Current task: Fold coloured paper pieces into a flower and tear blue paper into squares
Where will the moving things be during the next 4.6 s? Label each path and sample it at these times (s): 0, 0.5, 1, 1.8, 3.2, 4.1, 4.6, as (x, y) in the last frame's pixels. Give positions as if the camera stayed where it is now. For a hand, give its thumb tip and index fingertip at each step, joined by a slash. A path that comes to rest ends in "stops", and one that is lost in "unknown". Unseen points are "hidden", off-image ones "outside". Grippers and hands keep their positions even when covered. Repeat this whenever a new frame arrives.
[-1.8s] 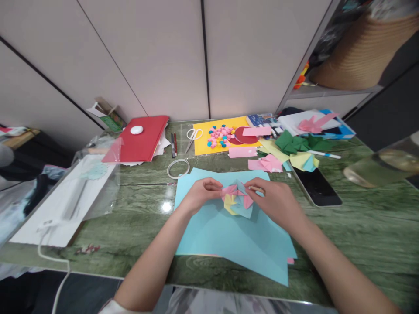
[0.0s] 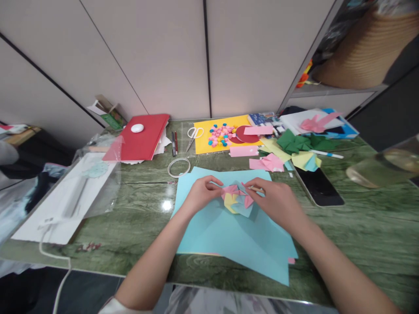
pink, blue and yellow origami flower: (238, 199) (239, 199) (239, 200) (239, 200) (241, 184) stops
left hand: (226, 192)/(222, 188) (228, 193)/(222, 194) (227, 195)/(225, 198) (226, 194)/(225, 200) (233, 189)/(229, 193) (231, 187)/(227, 192) (232, 187)/(225, 194)
right hand: (250, 190)/(247, 189) (250, 190)/(247, 188) (250, 190)/(246, 189) (248, 191)/(245, 189) (260, 181)/(257, 178) stops

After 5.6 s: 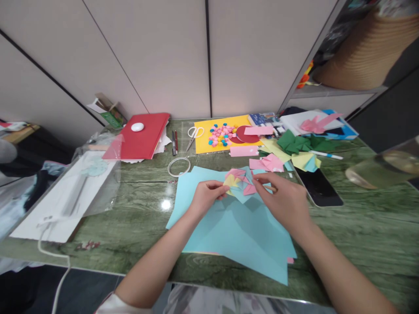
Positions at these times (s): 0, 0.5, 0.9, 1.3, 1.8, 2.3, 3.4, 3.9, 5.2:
pink, blue and yellow origami flower: (240, 184) (239, 184) (239, 184) (240, 185) (239, 184) (239, 185) (233, 206) (234, 208) (235, 204)
left hand: (230, 188)/(229, 189) (230, 187)/(223, 186) (231, 188)/(221, 183) (231, 188)/(222, 187) (228, 188)/(221, 185) (230, 188)/(222, 183) (228, 192)/(231, 188) (229, 194)/(237, 187) (233, 192)/(234, 191)
right hand: (259, 182)/(256, 180) (257, 182)/(255, 180) (256, 182)/(254, 180) (257, 182)/(254, 180) (256, 184)/(254, 180) (256, 183)/(254, 180) (247, 190)/(238, 187) (242, 193)/(238, 193) (244, 197)/(248, 196)

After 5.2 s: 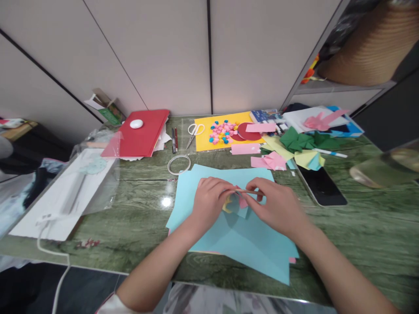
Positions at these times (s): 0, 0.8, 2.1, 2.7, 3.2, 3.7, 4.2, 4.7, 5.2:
thin wooden stick: (261, 194) (268, 194) (270, 196) (270, 196) (266, 195) (270, 193) (268, 199) (268, 200) (268, 194)
left hand: (234, 191)/(236, 190) (235, 193)/(235, 191) (232, 198)/(228, 198) (233, 196)/(230, 199) (231, 194)/(229, 198) (229, 194)/(229, 195) (231, 193)/(226, 196) (230, 193)/(224, 197) (232, 193)/(227, 194)
right hand: (246, 196)/(250, 195) (246, 194)/(247, 193) (244, 199)/(246, 201) (244, 200)/(244, 200) (244, 200)/(241, 196) (251, 196)/(246, 193) (251, 195)/(249, 179) (242, 205)/(245, 190) (255, 194)/(243, 181)

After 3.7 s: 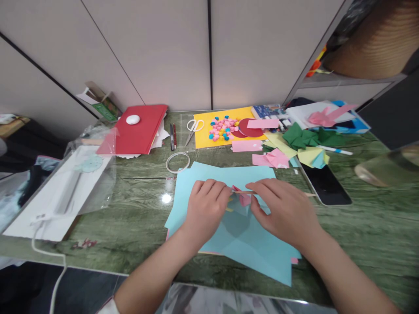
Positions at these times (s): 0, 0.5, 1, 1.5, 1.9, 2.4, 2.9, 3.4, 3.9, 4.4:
right hand: (253, 196)/(248, 194) (253, 195)/(251, 178) (243, 206)/(247, 190) (258, 195)/(245, 180) (253, 197)/(238, 189) (253, 197)/(240, 190) (253, 198)/(239, 193) (251, 199)/(241, 194) (251, 196)/(246, 193) (248, 196)/(247, 194)

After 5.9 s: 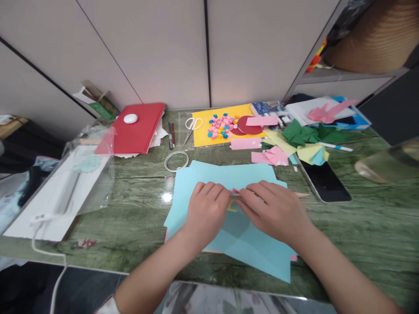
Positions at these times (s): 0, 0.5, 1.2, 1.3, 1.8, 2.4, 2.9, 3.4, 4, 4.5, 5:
pink, blue and yellow origami flower: (236, 203) (239, 204) (234, 201) (233, 199) (237, 203) (237, 191) (237, 186) stops
thin wooden stick: (269, 194) (270, 192) (278, 185) (279, 186) (280, 184) hidden hidden hidden hidden hidden hidden
left hand: (229, 195)/(229, 198) (230, 195)/(229, 197) (226, 191)/(225, 192) (224, 189)/(223, 190) (232, 191)/(224, 191) (224, 181)/(216, 183) (224, 178)/(218, 182) (222, 176)/(220, 177) (227, 181)/(223, 182) (227, 180)/(228, 186) (225, 179)/(227, 186)
right hand: (242, 199)/(244, 197) (246, 193)/(253, 193) (256, 186)/(263, 184) (254, 190)/(257, 185) (251, 192)/(241, 187) (254, 195)/(240, 169) (243, 197)/(241, 165) (246, 191)/(244, 164) (248, 192)/(243, 166) (247, 191)/(243, 167) (244, 192)/(241, 168)

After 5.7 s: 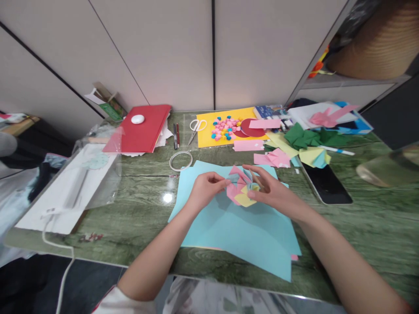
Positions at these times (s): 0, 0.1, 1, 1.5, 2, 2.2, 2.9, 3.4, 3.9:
pink, blue and yellow origami flower: (242, 186) (242, 186) (242, 187) (240, 189) (234, 200) (238, 203) (239, 209) (238, 206) (240, 201)
thin wooden stick: hidden hidden hidden hidden (270, 181) (262, 189) (265, 193) stops
left hand: (231, 181)/(225, 185) (231, 181)/(227, 185) (231, 182)/(229, 187) (226, 175)/(224, 170) (230, 184)/(227, 179) (233, 189)/(234, 184) (237, 189)/(239, 188) stops

